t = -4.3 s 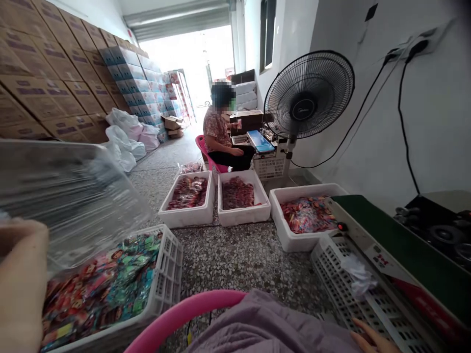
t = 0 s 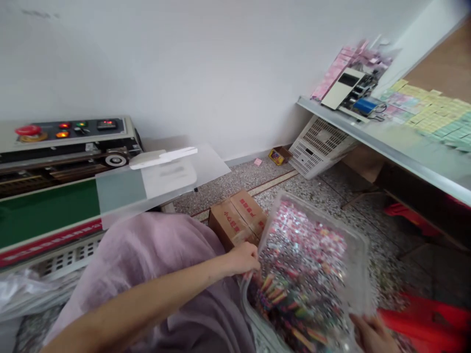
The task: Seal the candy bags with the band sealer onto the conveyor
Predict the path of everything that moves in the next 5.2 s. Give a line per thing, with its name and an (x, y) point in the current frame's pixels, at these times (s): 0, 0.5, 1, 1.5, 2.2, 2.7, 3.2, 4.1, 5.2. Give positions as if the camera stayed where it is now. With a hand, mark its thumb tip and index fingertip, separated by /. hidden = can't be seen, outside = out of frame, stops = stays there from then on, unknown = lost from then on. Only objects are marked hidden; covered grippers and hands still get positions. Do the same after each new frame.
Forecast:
clear tray full of candy bags: (305, 279) (247, 230) (245, 225) stops
bunch of doll-print candy bags: hidden hidden hidden hidden hidden hidden (256, 256) (257, 257) (278, 242)
left hand: (260, 271)/(257, 273) (222, 248)/(217, 247) (213, 231)/(211, 221) (233, 242)/(235, 244) (242, 253)/(246, 247) (245, 248)/(246, 245) (249, 255)/(258, 236) (251, 258)/(256, 249) (262, 246)/(265, 242)

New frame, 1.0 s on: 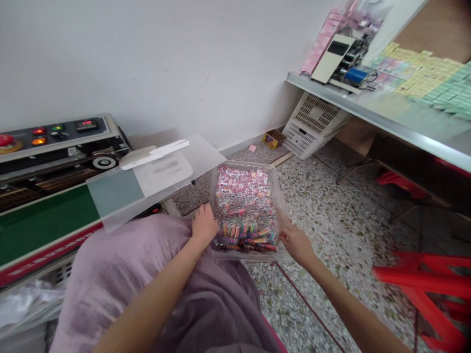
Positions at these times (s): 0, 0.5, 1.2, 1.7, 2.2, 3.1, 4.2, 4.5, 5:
bunch of doll-print candy bags: hidden hidden hidden hidden (260, 238) (261, 238) (280, 222) (266, 212) (169, 172)
left hand: (215, 220)/(212, 212) (235, 228)/(238, 230) (246, 237)/(249, 231) (248, 232)/(248, 229) (252, 238)/(259, 219) (255, 241)/(259, 232) (264, 228)/(266, 224) (242, 213)/(243, 203) (152, 169)/(155, 161)
right hand: (283, 234)/(281, 235) (271, 241)/(265, 235) (266, 232)/(263, 234) (281, 235)/(270, 224) (268, 224)/(263, 215) (266, 240)/(256, 231) (291, 208)/(290, 200) (289, 189)/(284, 182) (173, 153)/(169, 151)

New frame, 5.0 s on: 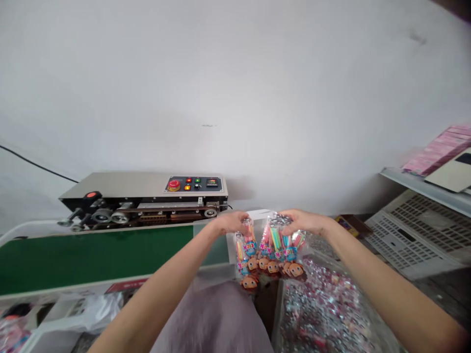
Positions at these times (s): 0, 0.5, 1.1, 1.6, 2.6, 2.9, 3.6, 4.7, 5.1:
bunch of doll-print candy bags: (269, 250) (264, 233) (259, 236) (253, 233) (254, 226) stops
blue doll-print candy bag: hidden (245, 240) (239, 244) (234, 243) (225, 243) (210, 241) (221, 234) (172, 239) (172, 239)
left hand: (250, 236)/(252, 228) (251, 219)/(250, 209) (230, 250)/(241, 234) (234, 251)/(240, 235) (221, 249)/(231, 227) (223, 222)/(226, 227) (232, 249)/(236, 232) (212, 241)/(213, 233) (218, 235)/(222, 227)
right hand: (282, 235)/(268, 224) (272, 221)/(267, 216) (264, 217)/(264, 210) (245, 246)/(241, 229) (230, 213)/(228, 218) (224, 215)/(223, 217) (230, 211)/(226, 212) (244, 234)/(240, 228) (231, 240)/(230, 228)

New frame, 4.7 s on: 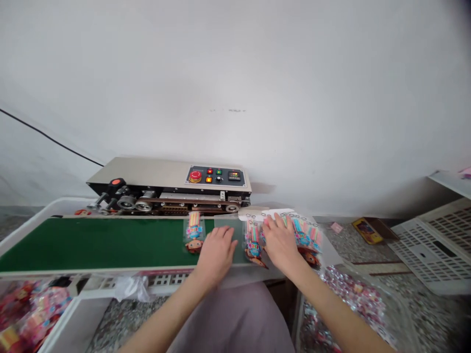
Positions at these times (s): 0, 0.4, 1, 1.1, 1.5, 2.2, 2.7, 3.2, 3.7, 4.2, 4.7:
blue doll-print candy bag: (252, 241) (250, 240) (245, 238) (242, 238) (224, 236) (129, 234) (129, 234) hidden hidden hidden hidden
blue doll-print candy bag: hidden hidden hidden hidden hidden (254, 243) (240, 242) (248, 239) (244, 235) (210, 234) (137, 234)
blue doll-print candy bag: hidden hidden hidden hidden hidden hidden (268, 237) (268, 237) (268, 237) (249, 237) (253, 236)
left hand: (234, 239)/(234, 230) (240, 233)/(243, 224) (237, 232)/(241, 226) (246, 240)/(251, 226) (229, 238)/(233, 224) (258, 255)/(262, 234) (240, 229)/(241, 217) (243, 233)/(250, 224) (259, 250)/(259, 231) (235, 237)/(235, 226) (249, 249)/(257, 233)
right hand: (267, 235)/(262, 227) (254, 239)/(252, 226) (254, 235)/(255, 224) (256, 237)/(257, 226) (249, 235)/(249, 224) (253, 218)/(250, 217) (246, 219)/(247, 221) (256, 212)/(252, 216) (274, 225)/(270, 220) (259, 232)/(254, 227) (256, 220)/(246, 216)

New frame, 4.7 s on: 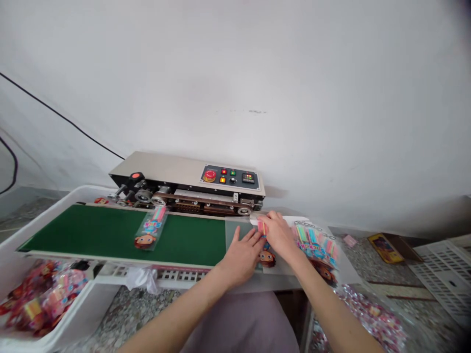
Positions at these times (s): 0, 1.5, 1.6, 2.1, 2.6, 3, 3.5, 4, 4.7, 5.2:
blue doll-print candy bag: (265, 243) (225, 236) (214, 233) (147, 227) (147, 227) hidden hidden hidden hidden hidden
blue doll-print candy bag: hidden hidden hidden (273, 243) (269, 244) (256, 244) (226, 235) (158, 230) (158, 230) hidden
blue doll-print candy bag: hidden hidden hidden hidden hidden (273, 250) (262, 241) (261, 247) (243, 241) (184, 231)
blue doll-print candy bag: hidden hidden hidden hidden hidden hidden hidden (277, 253) (267, 246) (263, 245)
left hand: (260, 256)/(269, 240) (242, 244)/(242, 228) (241, 243)/(244, 231) (272, 231)/(268, 225) (258, 225)/(261, 224) (269, 254)/(269, 234) (252, 244)/(246, 227) unknown
right hand: (267, 226)/(257, 221) (259, 236)/(270, 220) (266, 236)/(272, 220) (281, 236)/(282, 222) (281, 235)/(276, 225) (284, 237)/(278, 229) (269, 231)/(264, 227) (268, 223)/(257, 222) (267, 247)/(267, 230) (275, 243)/(276, 232)

